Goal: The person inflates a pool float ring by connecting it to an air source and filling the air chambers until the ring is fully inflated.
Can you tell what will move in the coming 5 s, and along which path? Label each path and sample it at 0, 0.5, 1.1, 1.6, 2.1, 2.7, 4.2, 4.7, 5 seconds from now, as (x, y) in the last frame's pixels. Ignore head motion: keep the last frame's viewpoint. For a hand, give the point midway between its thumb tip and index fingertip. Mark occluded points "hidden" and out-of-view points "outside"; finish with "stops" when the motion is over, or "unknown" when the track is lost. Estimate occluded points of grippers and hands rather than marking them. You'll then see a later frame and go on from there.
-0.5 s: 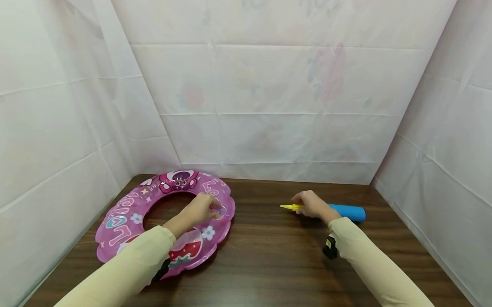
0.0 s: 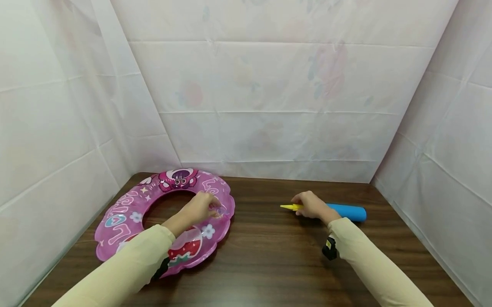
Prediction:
right hand: (288, 208) (292, 205) (291, 198) (275, 196) (247, 205) (225, 213) (220, 208) stops

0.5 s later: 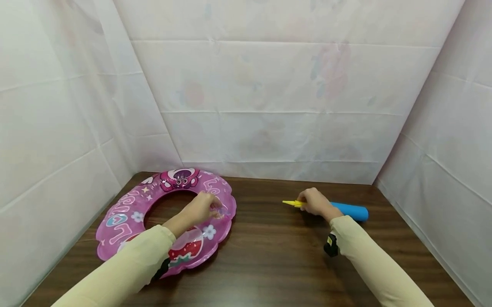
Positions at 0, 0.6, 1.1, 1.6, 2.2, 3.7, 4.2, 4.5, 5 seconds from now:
right hand: (294, 206) (293, 199) (276, 197) (248, 206) (226, 213) (221, 209) stops

